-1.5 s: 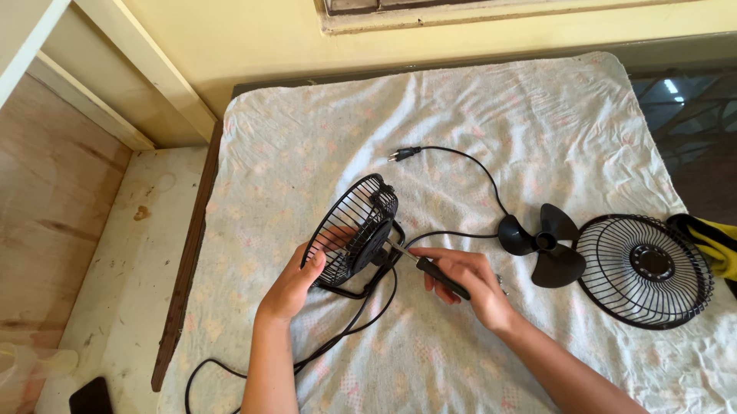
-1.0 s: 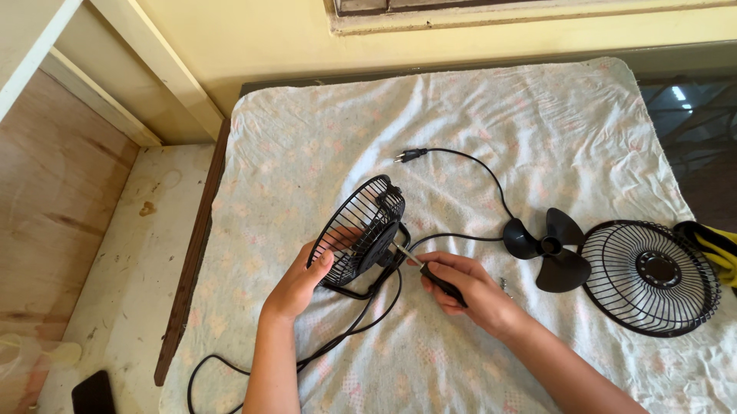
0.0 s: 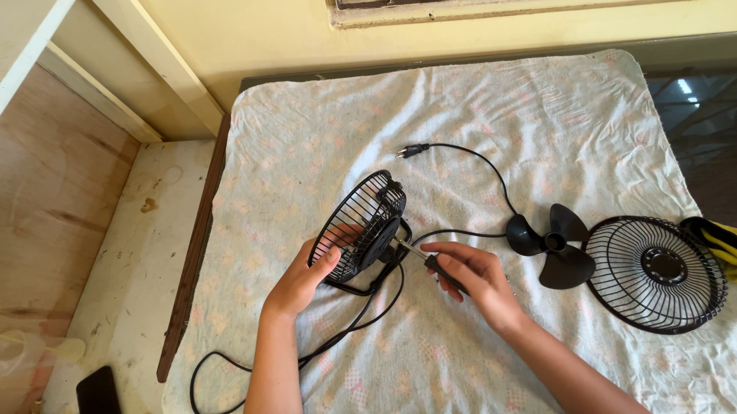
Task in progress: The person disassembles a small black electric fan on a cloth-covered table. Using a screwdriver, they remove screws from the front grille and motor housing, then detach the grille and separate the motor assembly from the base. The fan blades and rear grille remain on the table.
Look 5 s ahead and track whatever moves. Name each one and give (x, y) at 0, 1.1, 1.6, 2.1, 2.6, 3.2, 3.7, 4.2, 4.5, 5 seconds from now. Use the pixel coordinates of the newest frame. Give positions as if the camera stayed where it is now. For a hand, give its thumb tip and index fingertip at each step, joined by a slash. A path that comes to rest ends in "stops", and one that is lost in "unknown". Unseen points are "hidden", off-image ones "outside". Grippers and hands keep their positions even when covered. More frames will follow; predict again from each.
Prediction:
right hand: (442, 258)/(423, 249) (426, 271)/(426, 252) (456, 250)/(421, 244) (429, 266)/(422, 243) (428, 264)/(421, 247) (433, 256)/(412, 255) (422, 272)/(418, 246) (438, 254)/(414, 266) (431, 260)/(417, 256) (426, 268)/(422, 246)

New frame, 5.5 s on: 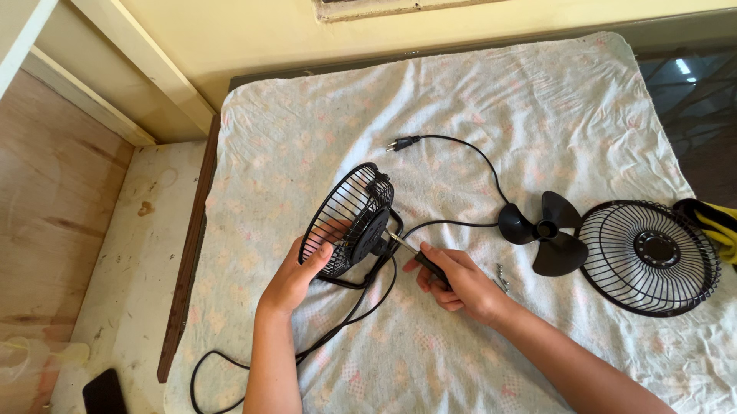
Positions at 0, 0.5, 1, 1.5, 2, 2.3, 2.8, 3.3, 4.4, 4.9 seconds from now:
black-handled screwdriver: (425, 261) (424, 254) (425, 252) (425, 253) (422, 253) (425, 257) (424, 259) (427, 257) (422, 232) (418, 230)
right hand: (427, 243)/(408, 273) (417, 261)/(415, 259) (422, 259)/(422, 257) (425, 253)/(417, 263) (424, 257)/(418, 255) (416, 266)/(421, 250) (416, 267)/(421, 251) (415, 264)/(416, 244) (395, 238)/(397, 226) (395, 237)/(394, 226)

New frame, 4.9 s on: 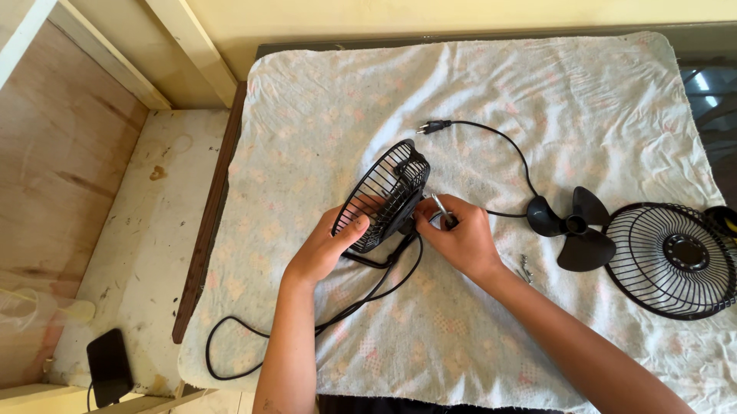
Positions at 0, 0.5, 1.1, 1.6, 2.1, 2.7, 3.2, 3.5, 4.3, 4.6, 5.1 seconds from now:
black-handled screwdriver: (444, 214) (491, 240) (573, 282) (569, 319) (553, 322) (550, 325) (569, 337) (567, 338) (457, 246) (447, 240) (447, 236)
small metal screw: hidden hidden hidden (537, 289) (528, 293) stops
left hand: (366, 220)/(383, 207) (367, 220)/(380, 207) (377, 229)/(333, 182) (527, 309)/(523, 296) (527, 317)/(528, 294) (525, 320)/(529, 293) (530, 319)/(528, 297) (508, 358)/(506, 337) (352, 236)/(335, 212) (355, 220)/(378, 204) (362, 212)/(372, 204)
right hand: (420, 219)/(420, 208) (470, 245)/(475, 231) (546, 285)/(551, 270) (548, 312)/(551, 299) (540, 315)/(549, 296) (541, 309)/(548, 295) (555, 329)/(560, 306) (549, 330)/(554, 313) (418, 249)/(430, 222) (408, 242)/(421, 220) (411, 242)/(426, 229)

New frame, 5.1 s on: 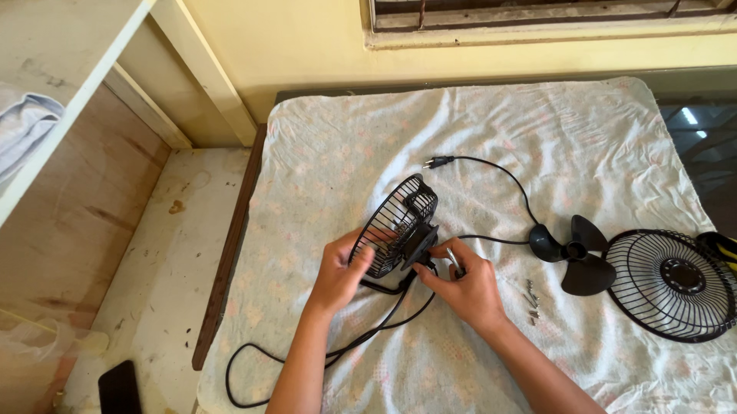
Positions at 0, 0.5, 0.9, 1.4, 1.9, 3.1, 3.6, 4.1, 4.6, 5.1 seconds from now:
black-handled screwdriver: (455, 265) (460, 262) (463, 261) (462, 259) (463, 263) (459, 279) (467, 268) (484, 280) (477, 279) (485, 274)
fan motor with black rear cover: (417, 244) (419, 245) (424, 245) (425, 241) (429, 244) (432, 263) (431, 265) (430, 266) (435, 269) (440, 267)
left hand: (374, 243)/(383, 235) (365, 225)/(374, 219) (383, 241)/(385, 227) (382, 241)/(384, 234) (374, 246)/(385, 226) (388, 256)/(405, 237) (395, 256)/(412, 238) (394, 255)/(413, 236) (405, 262)/(421, 244) (380, 221)/(387, 213)
right hand: (420, 271)/(434, 258) (423, 273)/(437, 263) (423, 272)/(437, 266) (424, 271)/(438, 264) (425, 272)/(435, 257) (423, 284)/(426, 271) (437, 284)/(432, 252) (465, 275)/(443, 255) (445, 269)/(438, 260) (455, 268)/(451, 249)

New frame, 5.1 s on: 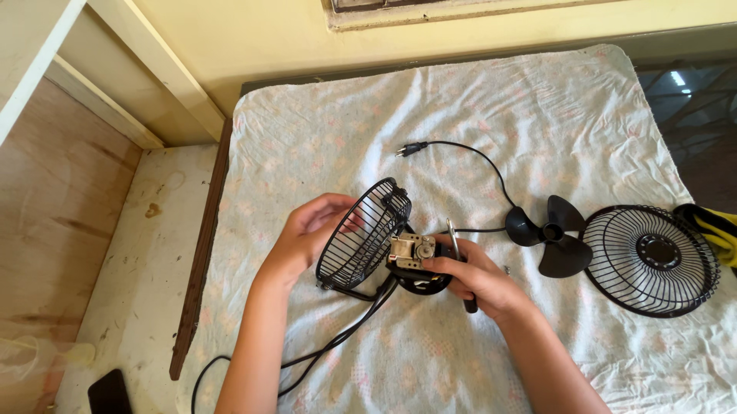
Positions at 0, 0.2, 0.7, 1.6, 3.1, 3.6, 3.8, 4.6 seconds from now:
black-handled screwdriver: (462, 265) (469, 265) (468, 268) (609, 262) (559, 145) (547, 136) (536, 129) (587, 127)
fan motor with black rear cover: (417, 260) (425, 269) (421, 279) (570, 237) (524, 139) (512, 137) (509, 138) (526, 126)
black power cord with plug: (495, 168) (495, 168) (492, 171) (505, 207) (469, 143) (472, 134) (469, 133) (469, 125)
left hand: (350, 217)/(357, 208) (322, 235)/(327, 227) (341, 347)/(333, 332) (499, 266)/(503, 250) (472, 145)/(464, 119) (487, 145)/(488, 129) (487, 148)/(485, 133) (480, 147)/(481, 134)
right hand: (430, 261)/(428, 240) (439, 278)/(422, 248) (440, 285)/(419, 253) (595, 239)/(590, 255) (526, 132)/(527, 146) (516, 129)/(517, 149) (516, 130)/(514, 139) (565, 120)/(567, 121)

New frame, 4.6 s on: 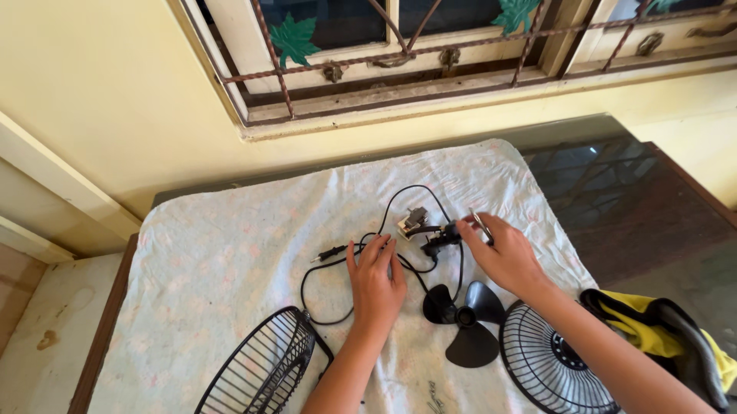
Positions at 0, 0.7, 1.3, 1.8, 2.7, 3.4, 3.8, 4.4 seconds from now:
black-handled screwdriver: (485, 232) (481, 306) outside outside outside outside outside outside
black wire fan grille with stand: (260, 366) (260, 366) (271, 353) (283, 374) (304, 367) (321, 354) (321, 351) (283, 354)
black power cord with plug: (378, 236) (362, 258) stops
left hand: (392, 256)/(392, 242) (376, 397)/(379, 380) outside/(231, 400) outside/(272, 412) outside/(323, 405) outside outside outside
right hand: (463, 229)/(469, 224) (468, 321)/(465, 292) outside outside outside outside outside outside

